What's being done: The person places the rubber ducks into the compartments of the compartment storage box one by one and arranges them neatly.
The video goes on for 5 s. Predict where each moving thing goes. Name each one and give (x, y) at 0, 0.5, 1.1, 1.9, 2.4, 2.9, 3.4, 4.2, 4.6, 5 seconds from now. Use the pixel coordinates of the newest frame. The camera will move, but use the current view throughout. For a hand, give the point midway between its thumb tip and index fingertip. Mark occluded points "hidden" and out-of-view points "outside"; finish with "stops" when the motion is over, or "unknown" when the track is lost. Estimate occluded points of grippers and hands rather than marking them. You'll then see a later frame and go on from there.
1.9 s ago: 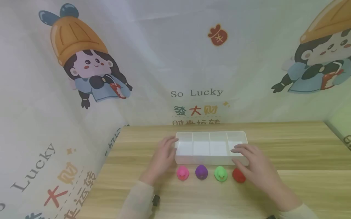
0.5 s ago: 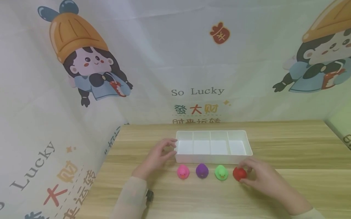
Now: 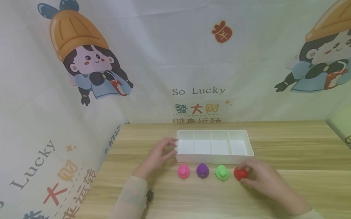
red rubber duck: (241, 173) (238, 169) (232, 163) (220, 155) (212, 151) (207, 149) (202, 148) (196, 145) (191, 143) (188, 143)
right hand: (231, 171) (227, 166) (222, 161) (212, 154) (204, 151) (199, 148) (194, 147) (188, 143) (184, 141) (182, 141)

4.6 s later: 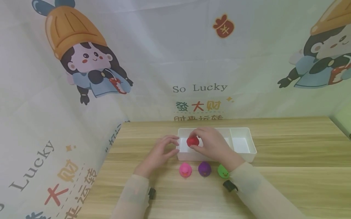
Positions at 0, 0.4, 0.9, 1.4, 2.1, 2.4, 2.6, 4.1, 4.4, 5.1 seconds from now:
right hand: (186, 140) (183, 140) (181, 140) (181, 142) (181, 142) (181, 142) (181, 142) (192, 145) (200, 147) (210, 152)

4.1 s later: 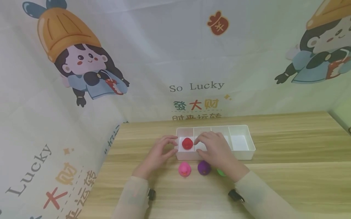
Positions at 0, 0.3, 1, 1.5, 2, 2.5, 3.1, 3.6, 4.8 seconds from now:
right hand: (191, 144) (199, 146) (208, 151) (213, 154) (216, 157) (217, 161) (218, 164) stops

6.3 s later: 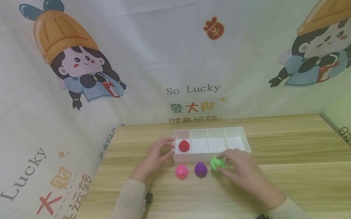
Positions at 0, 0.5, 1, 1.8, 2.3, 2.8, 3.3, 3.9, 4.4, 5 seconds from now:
green rubber duck: (218, 164) (215, 161) (214, 158) (211, 154) (208, 152) (206, 149) (204, 147) (203, 144) stops
right hand: (211, 160) (209, 157) (207, 155) (204, 151) (201, 149) (199, 146) (197, 144) (195, 140) stops

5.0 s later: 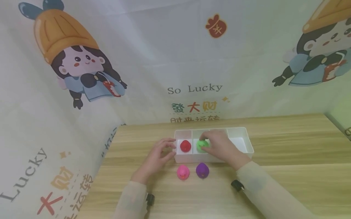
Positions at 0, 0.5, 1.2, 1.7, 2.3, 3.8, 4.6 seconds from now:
right hand: (194, 142) (194, 142) (193, 142) (196, 145) (198, 151) (196, 168) (195, 167)

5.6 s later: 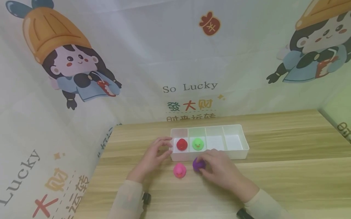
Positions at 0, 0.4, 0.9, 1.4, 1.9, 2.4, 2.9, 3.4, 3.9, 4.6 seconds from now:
purple rubber duck: (199, 165) (200, 161) (201, 158) (204, 154) (207, 149) (212, 142) (214, 141) stops
right hand: (192, 163) (194, 159) (196, 155) (198, 152) (202, 147) (207, 141) stops

